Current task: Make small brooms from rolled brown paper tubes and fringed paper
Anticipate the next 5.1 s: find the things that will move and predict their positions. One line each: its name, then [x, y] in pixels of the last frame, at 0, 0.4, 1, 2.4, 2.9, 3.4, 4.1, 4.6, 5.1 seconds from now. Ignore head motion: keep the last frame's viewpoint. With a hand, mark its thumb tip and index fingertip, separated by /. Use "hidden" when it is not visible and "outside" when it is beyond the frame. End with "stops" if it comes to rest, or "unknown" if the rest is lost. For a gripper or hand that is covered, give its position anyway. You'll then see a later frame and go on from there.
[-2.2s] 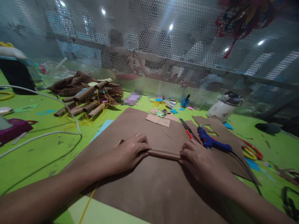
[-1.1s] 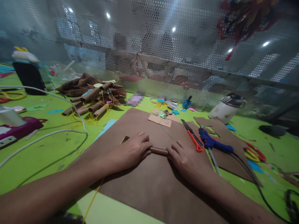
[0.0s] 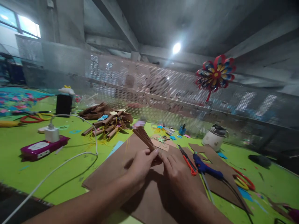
rolled brown paper broom: [155, 151] [157, 154] [158, 157] [157, 155] [156, 160] [152, 170] [151, 170] [152, 168] [150, 166]
left hand: [162, 149]/[162, 156] [160, 150]/[160, 155] [158, 148]/[161, 153] [155, 146]/[157, 145] [156, 146]/[157, 149] unknown
right hand: [170, 168]/[160, 155] [166, 168]/[160, 156] [163, 168]/[163, 177] [162, 170]/[157, 183] [157, 176]/[154, 187] [150, 199]/[148, 193] [173, 164]/[180, 175] [194, 152]/[194, 158] [196, 150]/[198, 158]

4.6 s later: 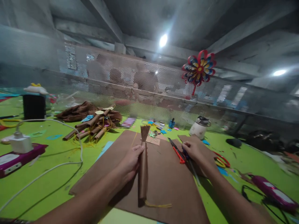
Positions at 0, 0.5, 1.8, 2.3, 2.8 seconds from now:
blue hot glue gun: [187, 154] [187, 154] hidden hidden [165, 135]

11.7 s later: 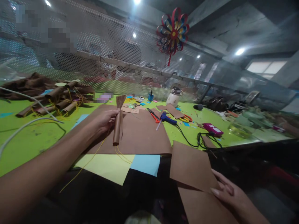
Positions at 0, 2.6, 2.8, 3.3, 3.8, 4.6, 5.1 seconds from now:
small brown paper sheets: [196, 180] [203, 169] [196, 171] [179, 161] [168, 158] [134, 154] [134, 154]
right hand: [215, 188]/[206, 169] [212, 159]/[214, 157] [206, 161]/[205, 157] [190, 148]/[190, 143] [179, 145]/[178, 142] [168, 134]/[172, 140] [165, 123]/[163, 121]

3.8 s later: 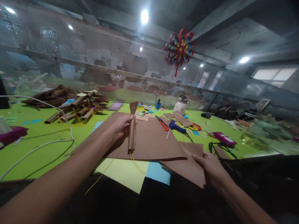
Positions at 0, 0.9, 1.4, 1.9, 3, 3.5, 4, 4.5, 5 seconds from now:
rolled brown paper broom: [132, 129] [131, 129] [131, 130] [131, 129] [137, 126] stops
blue hot glue gun: [176, 127] [176, 127] [171, 127] hidden [160, 115] [160, 116] [160, 116] [160, 118] [161, 114]
small brown paper sheets: [188, 164] [155, 159] [155, 159] hidden hidden hidden hidden hidden hidden
left hand: [134, 118]/[135, 119] [133, 117]/[133, 118] [134, 115]/[133, 118] [134, 115]/[134, 118] [139, 116]/[142, 118] stops
right hand: [192, 154]/[191, 150] [180, 141]/[184, 148] [175, 130]/[172, 129] unknown

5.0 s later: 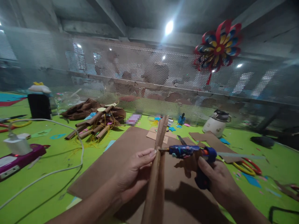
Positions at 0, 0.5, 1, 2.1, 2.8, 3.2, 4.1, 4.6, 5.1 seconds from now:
rolled brown paper broom: [156, 171] [156, 172] [156, 172] [155, 172] [155, 173] [155, 175] [154, 177] [155, 180] [150, 181]
blue hot glue gun: [194, 153] [194, 158] [194, 155] [192, 162] [194, 167] [193, 165] [192, 176] [193, 161] [194, 185]
right hand: [197, 159]/[190, 173] [197, 161]/[189, 176] [198, 160]/[192, 178] [195, 167]/[188, 182] [196, 171]/[190, 184] [196, 170]/[193, 187] [196, 182]/[193, 195] [194, 168]/[188, 177] [200, 193]/[189, 197]

